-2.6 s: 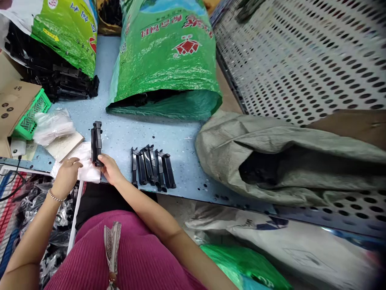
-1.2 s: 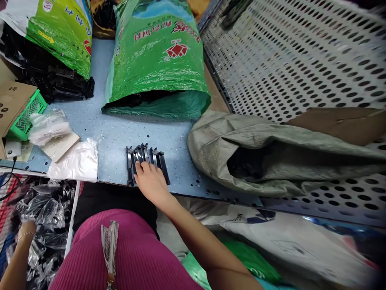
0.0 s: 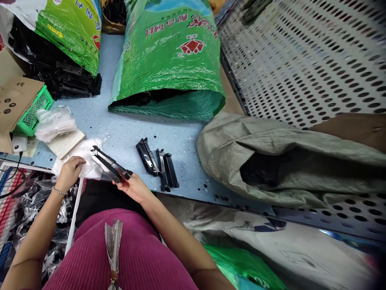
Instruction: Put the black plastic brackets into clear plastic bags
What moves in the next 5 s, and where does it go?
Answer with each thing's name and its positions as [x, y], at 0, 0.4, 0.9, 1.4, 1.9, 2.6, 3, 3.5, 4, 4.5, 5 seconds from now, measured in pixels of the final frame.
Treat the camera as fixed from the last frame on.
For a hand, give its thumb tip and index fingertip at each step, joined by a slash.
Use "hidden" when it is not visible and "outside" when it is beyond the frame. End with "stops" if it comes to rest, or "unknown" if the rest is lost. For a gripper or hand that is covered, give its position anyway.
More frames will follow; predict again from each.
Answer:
bunch of black plastic brackets: [112, 164] [100, 170] [66, 212] hidden hidden hidden hidden hidden hidden hidden hidden
bunch of black plastic brackets: [148, 156] [148, 156] [148, 156] [130, 158] [113, 145] [103, 168] [109, 171] [47, 190] hidden hidden hidden
bunch of black plastic brackets: [167, 170] [167, 170] [167, 170] [167, 170] [167, 170] [167, 170] [167, 170] [167, 170] [159, 165] [120, 154] [104, 164]
clear plastic bag: [84, 160] [85, 159] [64, 205] hidden hidden hidden hidden hidden hidden hidden hidden
clear plastic bag: hidden hidden hidden hidden [88, 157] [90, 158] [92, 156] [43, 185] hidden hidden hidden
left hand: [82, 164]/[86, 162] [85, 171]/[92, 156] [70, 213]/[72, 212] [60, 183]/[58, 188] [90, 159]/[86, 162] [88, 174]/[97, 159] [88, 178]/[89, 164] [66, 200]/[69, 193] unknown
right hand: [115, 173]/[114, 175] [106, 173]/[105, 176] [135, 162]/[120, 158] [134, 158]/[132, 159] [112, 153]/[106, 157] [100, 173]/[100, 181] [104, 172]/[101, 180] [139, 171]/[132, 166] [162, 175]/[158, 170] [116, 164]/[116, 159] [102, 172]/[100, 173]

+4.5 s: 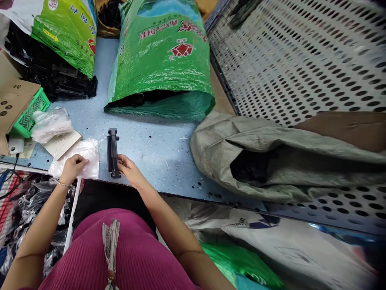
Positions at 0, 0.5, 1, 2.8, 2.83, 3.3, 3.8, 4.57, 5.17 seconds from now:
bunch of black plastic brackets: [113, 153] [98, 162] [83, 177] hidden hidden hidden hidden hidden hidden
bunch of black plastic brackets: hidden hidden hidden [137, 112] [135, 115] [138, 131] [140, 156] [165, 147] [165, 147]
bunch of black plastic brackets: hidden hidden hidden [119, 113] [119, 113] [119, 113] [116, 116] [120, 138] [131, 160]
clear plastic bag: [84, 157] [82, 156] [79, 166] hidden hidden hidden hidden hidden hidden
left hand: [89, 160]/[85, 163] [74, 159]/[79, 145] [93, 194]/[98, 179] [124, 137]/[121, 132] [124, 137]/[121, 132] [133, 136]/[131, 141] [141, 156]/[138, 151] [120, 130]/[120, 129] [127, 148]/[124, 144]
right hand: [111, 164]/[112, 159] [98, 172]/[97, 173] [88, 181]/[91, 183] [132, 132]/[134, 124] [131, 136]/[133, 128] [138, 126]/[133, 138] [116, 121]/[122, 122] [124, 138]/[125, 148] [120, 103]/[119, 103]

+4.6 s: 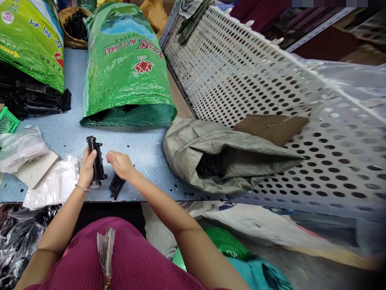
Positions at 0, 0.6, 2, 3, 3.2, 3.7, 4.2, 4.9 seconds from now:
bunch of black plastic brackets: [96, 160] [111, 177] [121, 176] stops
bunch of black plastic brackets: hidden hidden [110, 179] [118, 174] stops
bunch of black plastic brackets: hidden hidden hidden [93, 158] [97, 173] [103, 158] [105, 161] [107, 165]
bunch of black plastic brackets: hidden hidden hidden hidden [128, 110] [131, 115] [101, 164] [97, 165]
left hand: [97, 149]/[97, 146] [107, 163]/[105, 158] [107, 169]/[104, 160] [91, 150]/[96, 153] [97, 167]/[94, 160] [104, 162]/[102, 155] [93, 145]/[108, 158] [87, 146]/[103, 152]
right hand: [102, 156]/[105, 164] [95, 118]/[95, 118] [89, 121]/[85, 118] [97, 175]/[104, 176] [119, 120]/[118, 116] [133, 133]/[126, 130] [116, 157]/[111, 147] [100, 184]/[102, 183]

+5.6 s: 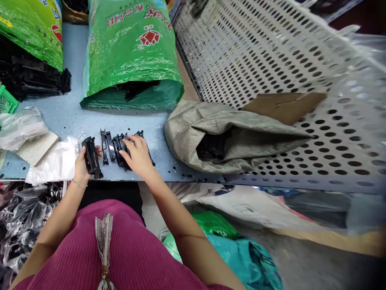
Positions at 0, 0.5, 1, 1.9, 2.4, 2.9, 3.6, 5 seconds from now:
bunch of black plastic brackets: [142, 148] [134, 152] stops
bunch of black plastic brackets: [119, 151] [119, 151] [119, 151] [119, 151] [119, 151] [119, 151] [119, 151] [102, 155]
bunch of black plastic brackets: [107, 147] [107, 147] [107, 147] [107, 147] [107, 147] [100, 152] [73, 145] hidden
bunch of black plastic brackets: [92, 157] [93, 180] [84, 142] [73, 172] [58, 182] hidden hidden hidden
clear plastic bag: hidden hidden [65, 162] [64, 157] [57, 178] hidden hidden hidden
left hand: [86, 144]/[96, 144] [88, 166]/[96, 173] [65, 165]/[65, 167] [54, 166]/[58, 151] [61, 210]/[69, 197] [29, 209]/[26, 205] [62, 165]/[63, 165] unknown
right hand: [121, 151]/[120, 142] [108, 174]/[103, 170] [85, 152]/[85, 155] [81, 174]/[79, 186] [74, 192]/[73, 194] [110, 159]/[107, 148] [75, 155]/[76, 154] [112, 152]/[110, 152]

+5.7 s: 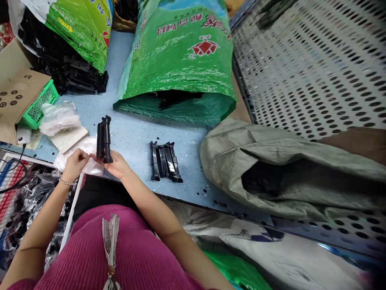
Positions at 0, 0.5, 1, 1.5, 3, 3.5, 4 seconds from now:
bunch of black plastic brackets: [173, 162] [173, 162] [173, 162] [173, 162] [173, 162] [169, 153] [148, 156]
bunch of black plastic brackets: [159, 160] [159, 160] [159, 160] [149, 162] [99, 161] [72, 170] [50, 178]
bunch of black plastic brackets: [104, 140] [98, 163] [50, 186] hidden hidden hidden hidden
clear plastic bag: [88, 160] [91, 155] [48, 182] hidden hidden hidden hidden
clear plastic bag: hidden hidden hidden hidden [95, 153] [72, 166] [51, 177]
left hand: [86, 159]/[86, 159] [91, 170]/[101, 159] [60, 200]/[62, 196] [47, 177]/[44, 178] [89, 175]/[101, 162] unknown
right hand: [104, 149]/[101, 153] [99, 169]/[100, 174] [133, 167]/[124, 162] [157, 170]/[159, 159] [101, 168]/[101, 169] [161, 155]/[150, 145] [157, 159]/[153, 159]

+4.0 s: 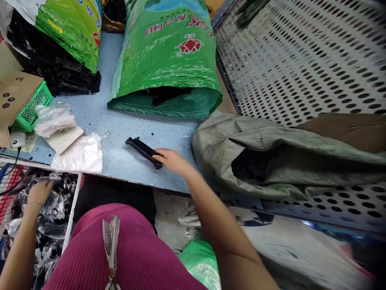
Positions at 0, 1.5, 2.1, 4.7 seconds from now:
bunch of black plastic brackets: [144, 152] [110, 138] [100, 141] hidden
left hand: [64, 174]/[63, 179] [93, 159]/[94, 161] [83, 160]/[80, 159] [134, 159]/[137, 156]
right hand: [153, 155]/[149, 155] [110, 148]/[108, 151] [101, 150]/[100, 154] [155, 85]/[160, 78]

